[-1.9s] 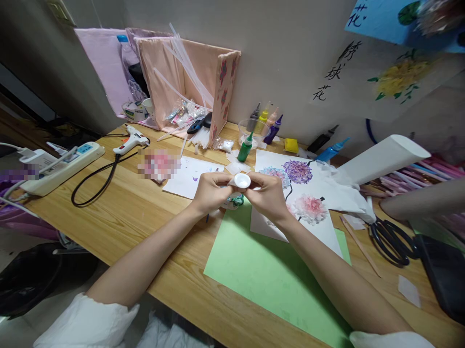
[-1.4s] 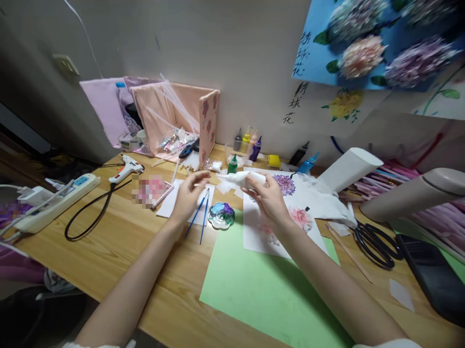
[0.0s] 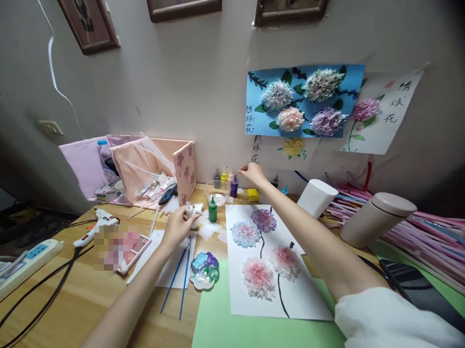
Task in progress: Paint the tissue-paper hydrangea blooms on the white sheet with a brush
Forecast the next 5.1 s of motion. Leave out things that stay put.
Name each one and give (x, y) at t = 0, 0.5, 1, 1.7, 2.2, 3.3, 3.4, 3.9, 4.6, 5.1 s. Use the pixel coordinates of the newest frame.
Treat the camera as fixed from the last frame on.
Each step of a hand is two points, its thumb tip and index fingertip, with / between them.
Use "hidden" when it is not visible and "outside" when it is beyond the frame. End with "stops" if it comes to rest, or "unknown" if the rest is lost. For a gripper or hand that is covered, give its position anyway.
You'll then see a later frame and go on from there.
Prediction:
peach paint bottle: (231, 181) (230, 179) (213, 190) (206, 243) (209, 251) (211, 250) (210, 248) (216, 235) (210, 180) (196, 178)
left hand: (199, 213)/(196, 211) (200, 220)/(195, 209) (199, 213)/(214, 226) (213, 261)/(209, 247) (212, 270)/(211, 248) (216, 264)/(214, 263) (217, 265)/(214, 260) (216, 252)/(214, 232) (221, 186)/(215, 183) (202, 176)/(198, 174)
right hand: (238, 171)/(238, 172) (229, 169)/(231, 167) (221, 190)/(219, 195) (204, 266)/(202, 255) (204, 269)/(200, 256) (210, 264)/(204, 262) (207, 264)/(204, 261) (222, 229)/(214, 229) (253, 206)/(250, 195) (253, 207)/(246, 205)

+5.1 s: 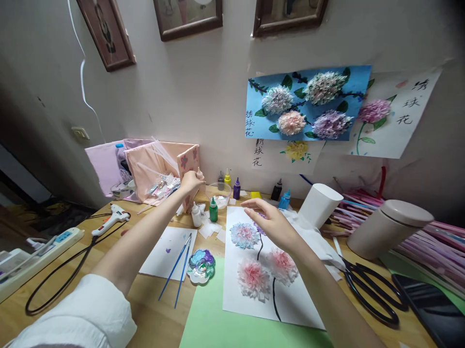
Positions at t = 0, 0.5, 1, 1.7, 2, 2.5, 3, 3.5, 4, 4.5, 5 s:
peach paint bottle: (200, 180) (202, 197) stops
blue paintbrush: (174, 270) (174, 270) (174, 270) (174, 270) (169, 266) (210, 276) (221, 290) (203, 272) (198, 268) stops
flower-shaped paint palette: (201, 266) (201, 266) (201, 266) (201, 266) (201, 266) (200, 270) (206, 263) (199, 243) stops
left hand: (205, 179)/(202, 177) (208, 186)/(205, 185) (191, 192)/(190, 191) (179, 280)/(176, 282) (175, 278)/(174, 285) (188, 264)/(189, 301) (195, 266)/(191, 283) (184, 247)/(183, 255) (184, 248)/(182, 256) stops
right hand: (246, 209)/(241, 207) (237, 215)/(232, 216) (231, 222)/(226, 225) (203, 259)/(199, 265) (202, 265)/(192, 260) (220, 267)/(211, 266) (229, 282)/(221, 276) (213, 274)/(203, 267) (210, 272)/(200, 264) stops

